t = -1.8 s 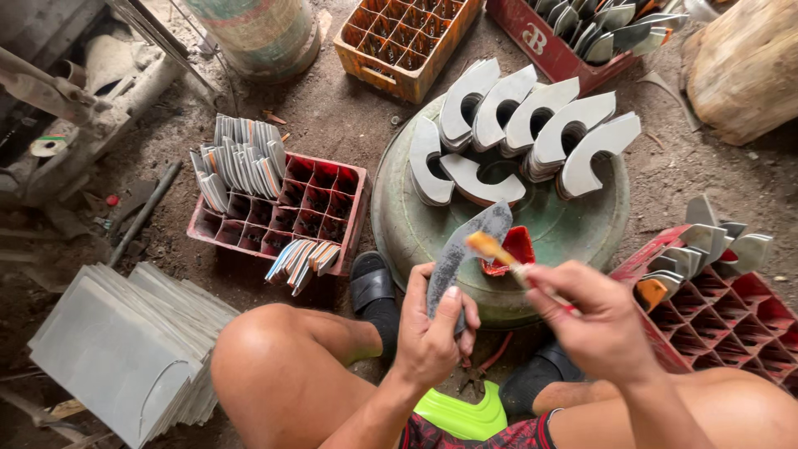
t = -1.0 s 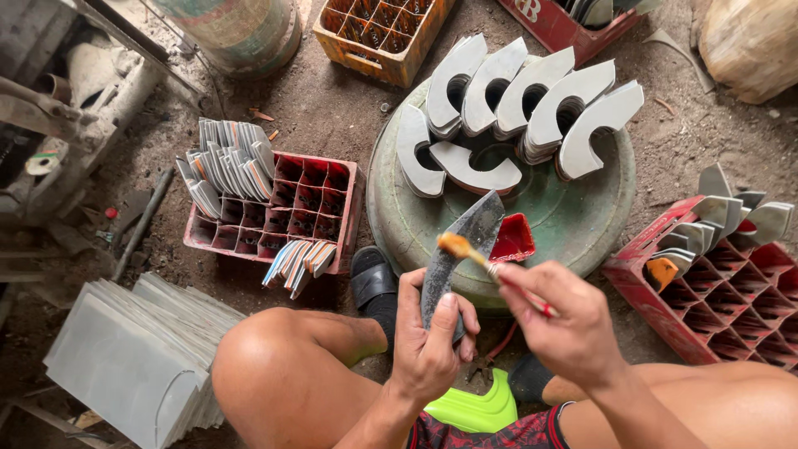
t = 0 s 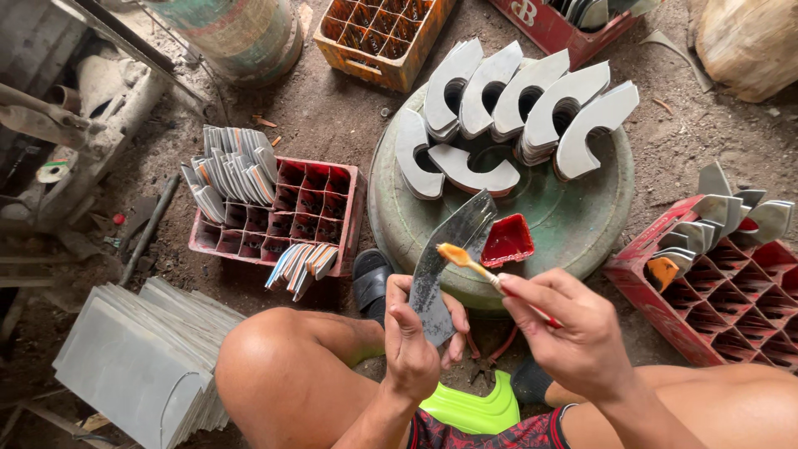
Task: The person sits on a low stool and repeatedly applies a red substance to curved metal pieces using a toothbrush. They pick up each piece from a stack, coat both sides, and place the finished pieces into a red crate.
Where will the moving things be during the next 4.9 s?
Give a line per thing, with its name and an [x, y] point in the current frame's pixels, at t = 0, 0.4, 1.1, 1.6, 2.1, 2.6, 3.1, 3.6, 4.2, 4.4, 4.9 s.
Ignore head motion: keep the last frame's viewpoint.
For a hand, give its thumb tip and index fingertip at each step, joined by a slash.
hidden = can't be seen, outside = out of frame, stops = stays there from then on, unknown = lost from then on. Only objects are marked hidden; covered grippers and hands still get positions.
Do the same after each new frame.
orange-headed toothbrush with red handle: [496, 283] [501, 273] [508, 267] [512, 261] [489, 285] [493, 281] [539, 239] [566, 221] [541, 288] [612, 231] [619, 217]
dark gray curved metal piece: [436, 254] [428, 252] [431, 259] [438, 270] [429, 266] [421, 256] [416, 254] [436, 260] [506, 249] [504, 243] [511, 251]
left hand: [393, 308]/[427, 296] [380, 305]/[419, 296] [382, 310]/[425, 297] [370, 325]/[426, 301] [369, 326]/[421, 300] [363, 315]/[411, 297] [361, 311]/[409, 299] [404, 301]/[428, 296] [466, 300]/[461, 253] [461, 298]/[458, 254] [456, 308]/[458, 263]
right hand: [516, 293]/[514, 267] [523, 290]/[522, 263] [517, 295]/[512, 266] [525, 291]/[518, 267] [500, 309]/[496, 280] [514, 297]/[510, 270] [535, 266]/[537, 240] [571, 246]/[577, 220] [573, 312]/[559, 281] [619, 266]/[618, 234] [630, 247]/[636, 216]

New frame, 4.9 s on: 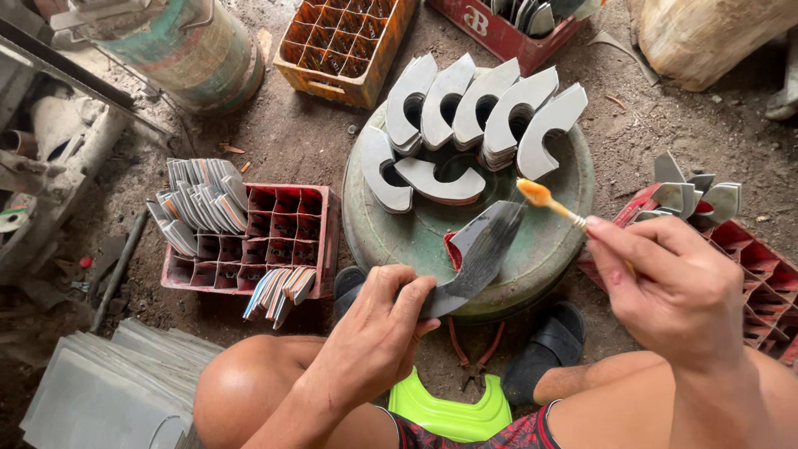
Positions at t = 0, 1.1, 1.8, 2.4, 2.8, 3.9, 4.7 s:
orange-headed toothbrush with red handle: [580, 222] [530, 241] [540, 250] [481, 303] [480, 301] [513, 293] [498, 255]
dark gray curved metal piece: [481, 262] [473, 260] [471, 255] [447, 238] [445, 237] [473, 287] [391, 254]
left hand: [433, 322]/[431, 278] [432, 317]/[429, 275] [434, 318]/[419, 263] [413, 303]/[384, 231] [415, 302]/[385, 231] [462, 353]/[429, 247] [416, 301]/[409, 268]
right hand: [593, 250]/[595, 220] [542, 269]/[540, 240] [555, 273]/[551, 249] [505, 330]/[489, 302] [507, 318]/[489, 291] [487, 330]/[505, 315] [510, 266]/[503, 255]

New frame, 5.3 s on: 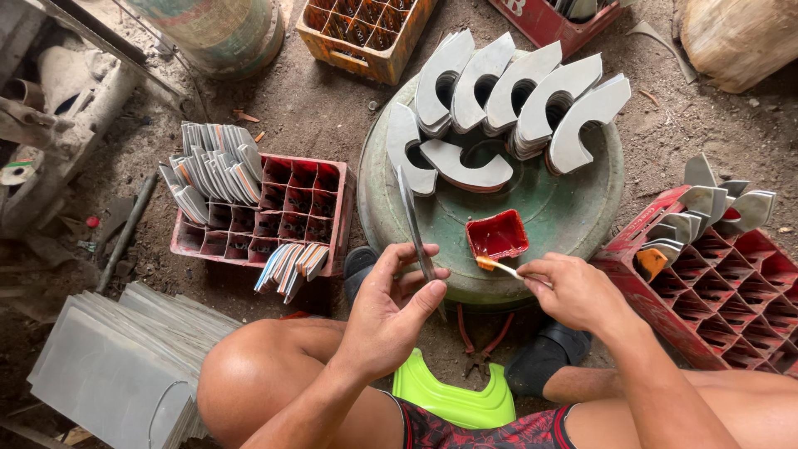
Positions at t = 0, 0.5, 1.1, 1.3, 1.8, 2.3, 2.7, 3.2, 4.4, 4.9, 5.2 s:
orange-headed toothbrush with red handle: [517, 274] [589, 255] [534, 258] [576, 222] [535, 258] [582, 250] [585, 254] [567, 275] [592, 255] [593, 251] [605, 231]
dark gray curved metal piece: [416, 237] [459, 275] [492, 285] [491, 285] [482, 278] [494, 269] [486, 276] stops
left hand: [440, 288]/[434, 251] [454, 301]/[476, 262] [483, 327]/[505, 284] [484, 333]/[506, 287] [478, 325]/[493, 277] [450, 305]/[475, 263] [438, 304]/[469, 263] [446, 306]/[473, 270] [431, 305]/[464, 267] stops
right hand: [531, 281]/[522, 271] [598, 269]/[585, 253] [555, 269]/[554, 243] [572, 252]/[576, 226] [548, 270]/[552, 243] [594, 271]/[594, 243] [597, 285]/[591, 257] [588, 284]/[579, 258] [608, 280]/[603, 252] [600, 274]/[599, 246] [604, 257]/[608, 231]

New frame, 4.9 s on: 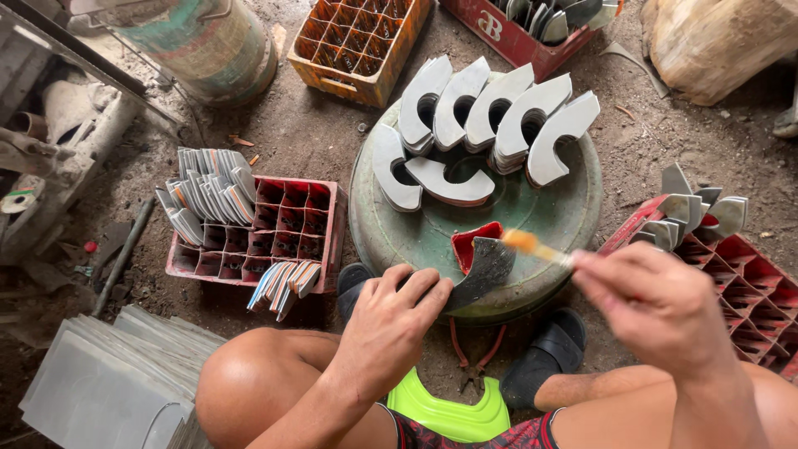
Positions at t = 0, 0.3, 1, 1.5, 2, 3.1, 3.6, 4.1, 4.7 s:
orange-headed toothbrush with red handle: [567, 261] [577, 241] [705, 224] outside outside outside outside [747, 355] [595, 251]
dark gray curved metal piece: [466, 289] [468, 291] [463, 292] [518, 203] [761, 218] [742, 212] [722, 235] stops
left hand: [416, 319]/[445, 279] [419, 317]/[444, 278] [422, 322]/[440, 284] [538, 231]/[545, 183] [755, 238]/[754, 187] [739, 243]/[739, 206] [759, 218]/[733, 187] [421, 211]/[397, 211] [393, 179]/[355, 181]
right hand: [575, 282]/[571, 255] [578, 266]/[579, 240] [723, 251]/[729, 242] outside outside outside outside unknown

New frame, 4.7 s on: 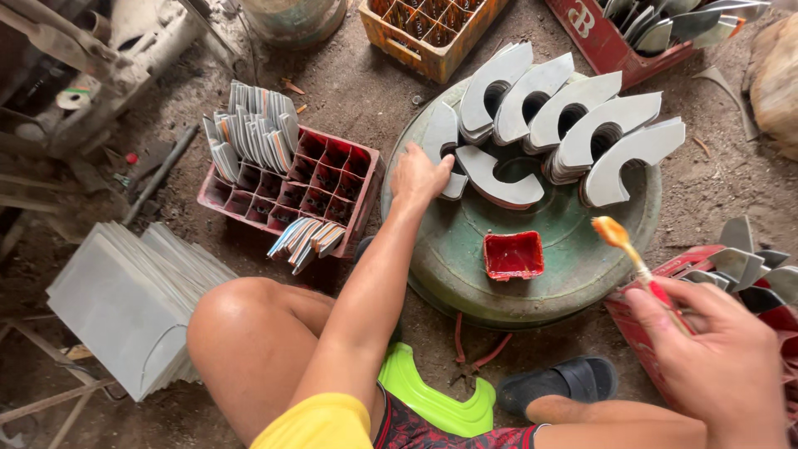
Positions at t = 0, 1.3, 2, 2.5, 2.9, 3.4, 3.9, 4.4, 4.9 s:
orange-headed toothbrush with red handle: [645, 276] [575, 246] [593, 267] [600, 250] [535, 250] [474, 243] [566, 252] [512, 246] [513, 252]
bunch of light gray curved metal pieces: [438, 140] [478, 283] [505, 276] [443, 248] [429, 241] [449, 274] [501, 308] [417, 246] [412, 237]
mottled gray curved metal piece: hidden [510, 354] [539, 311] [568, 287] [575, 282] stops
left hand: [450, 156]/[411, 150] [473, 287]/[482, 281] [516, 296]/[493, 293] [447, 256]/[434, 255] [420, 252]/[427, 253] [442, 305]/[445, 283] [465, 379]/[459, 349] [424, 292]/[410, 278] [423, 289]/[409, 273]
right hand: [642, 301]/[656, 288] [555, 256]/[551, 286] [569, 280]/[568, 275] [581, 256]/[593, 254] [522, 248]/[528, 248] [449, 285]/[460, 223] [532, 280]/[532, 234] [527, 264]/[517, 243] [524, 268]/[516, 252]

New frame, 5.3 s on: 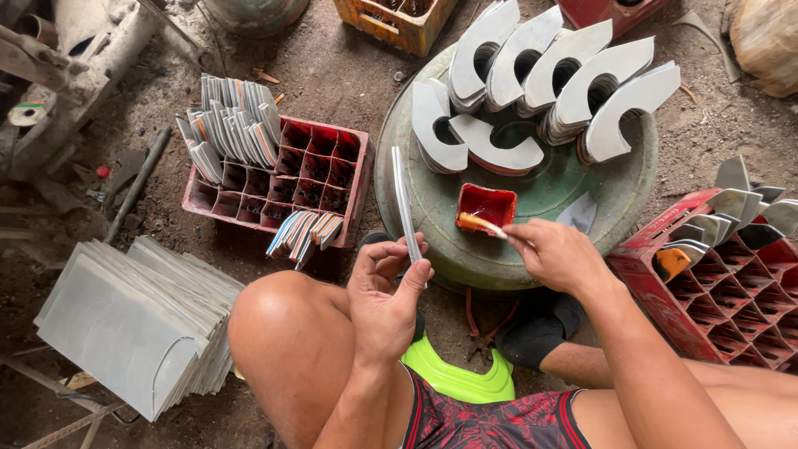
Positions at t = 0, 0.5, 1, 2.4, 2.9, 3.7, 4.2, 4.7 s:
orange-headed toothbrush with red handle: [501, 234] [581, 205] [555, 181] [583, 191] [614, 171] [527, 271] [561, 206] [591, 195]
bunch of light gray curved metal pieces: [407, 215] [437, 216] [476, 213] [469, 218] [472, 222] [489, 229] [485, 234] [479, 224]
left hand: [427, 264]/[409, 249] [428, 256]/[426, 220] [464, 262]/[467, 222] [446, 276]/[451, 235] [449, 281]/[455, 238] [459, 274]/[473, 235] [457, 275]/[475, 233] [455, 280]/[461, 235]
right hand: [515, 244]/[508, 234] [593, 221]/[574, 205] [563, 207]/[558, 180] [598, 231]/[587, 200] [611, 199]/[609, 169] [562, 281]/[539, 253] [579, 247]/[564, 217] [591, 228]/[587, 194]

